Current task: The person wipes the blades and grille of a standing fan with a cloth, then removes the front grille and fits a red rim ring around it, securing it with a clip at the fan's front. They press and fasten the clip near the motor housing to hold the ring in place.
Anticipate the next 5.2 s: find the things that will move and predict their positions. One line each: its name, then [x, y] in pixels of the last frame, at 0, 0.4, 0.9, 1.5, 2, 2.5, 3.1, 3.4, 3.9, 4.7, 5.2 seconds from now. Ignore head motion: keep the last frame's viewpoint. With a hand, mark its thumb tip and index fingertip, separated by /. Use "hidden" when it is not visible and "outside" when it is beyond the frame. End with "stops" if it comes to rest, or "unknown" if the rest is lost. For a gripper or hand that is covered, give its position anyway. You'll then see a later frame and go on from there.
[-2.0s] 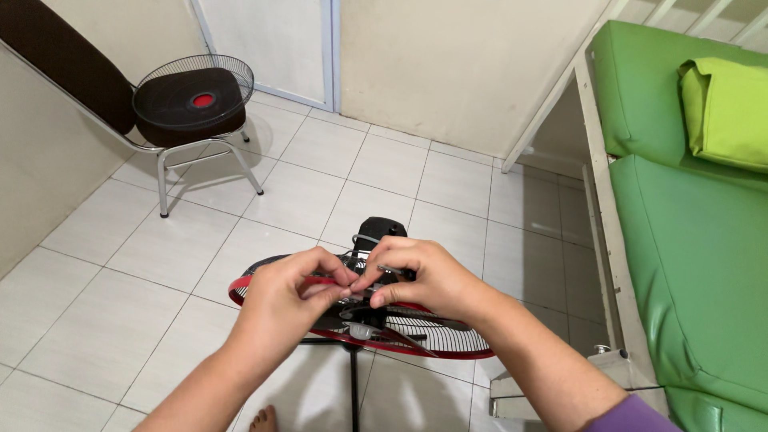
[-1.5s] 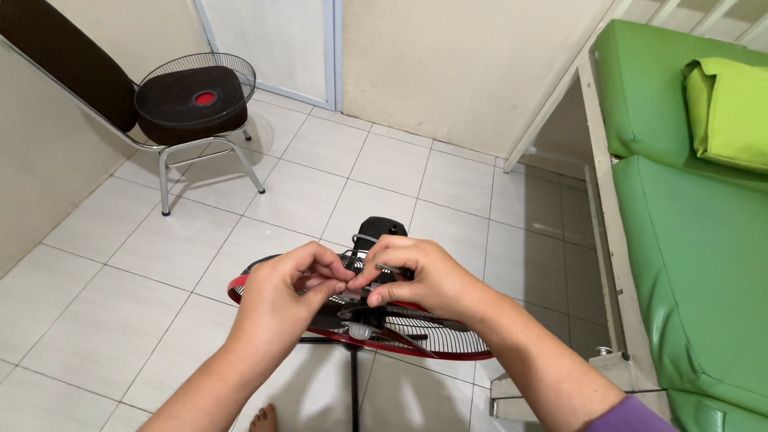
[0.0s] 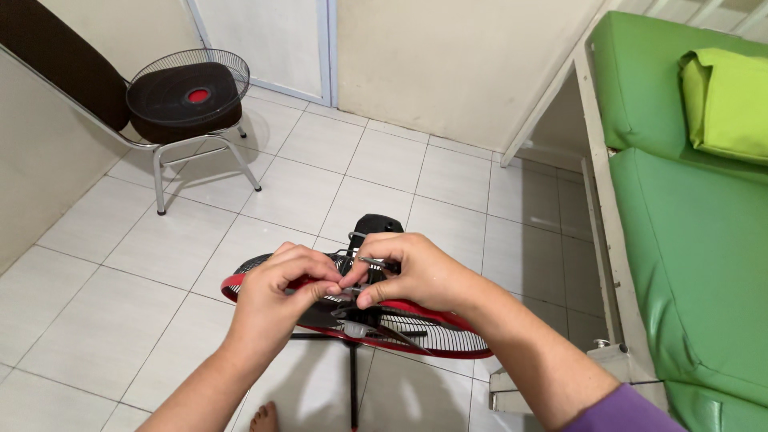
right hand: [358, 309]/[350, 286] [359, 309]/[355, 279] [362, 309]/[361, 276] [363, 308]/[363, 274] [361, 304]/[363, 274] [361, 304]/[363, 275] [361, 306]/[373, 281] stops

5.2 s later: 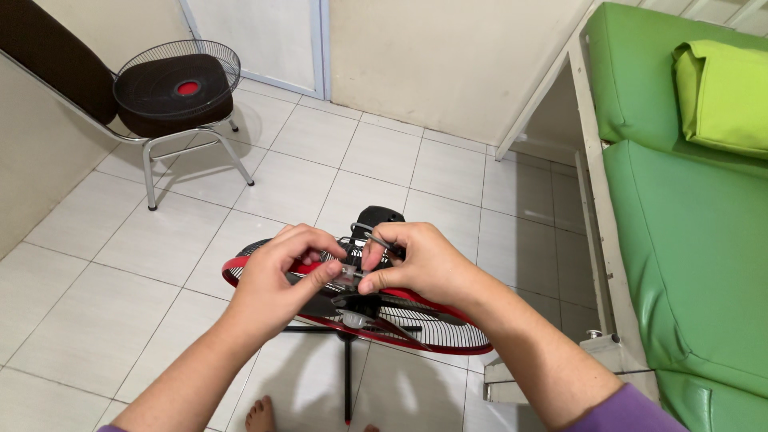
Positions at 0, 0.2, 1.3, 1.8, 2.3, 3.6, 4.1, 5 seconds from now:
black-handled screwdriver: [395, 250] [394, 249] [394, 252] [393, 252] [393, 252] [414, 263] [407, 261] [431, 267]
left hand: [342, 274]/[335, 264] [342, 277]/[334, 270] [336, 282]/[334, 263] [334, 281]/[338, 270] [337, 284]/[337, 267] [352, 282]/[350, 268] [361, 285]/[360, 261] [361, 279]/[362, 258]
right hand: [360, 293]/[375, 270] [360, 293]/[375, 271] [359, 294]/[373, 273] [359, 295]/[373, 274] [358, 294]/[373, 273] [376, 292]/[391, 272] [370, 287]/[389, 265] [430, 276]/[431, 258]

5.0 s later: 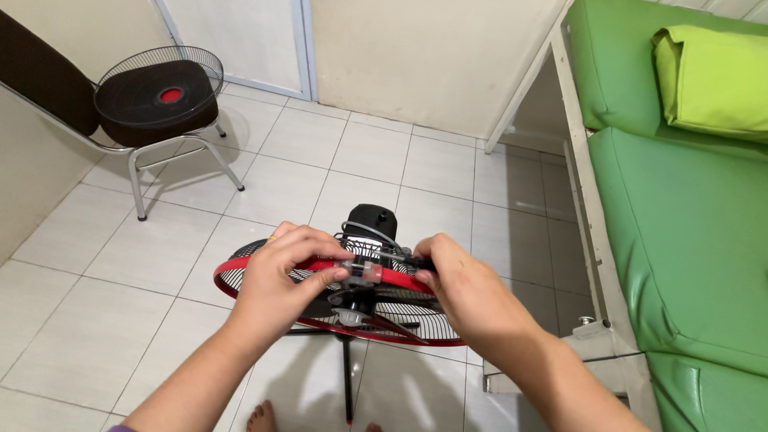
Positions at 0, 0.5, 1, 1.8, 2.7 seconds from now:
right hand: [415, 271]/[415, 252] [425, 275]/[431, 268] [424, 275]/[430, 268] stops

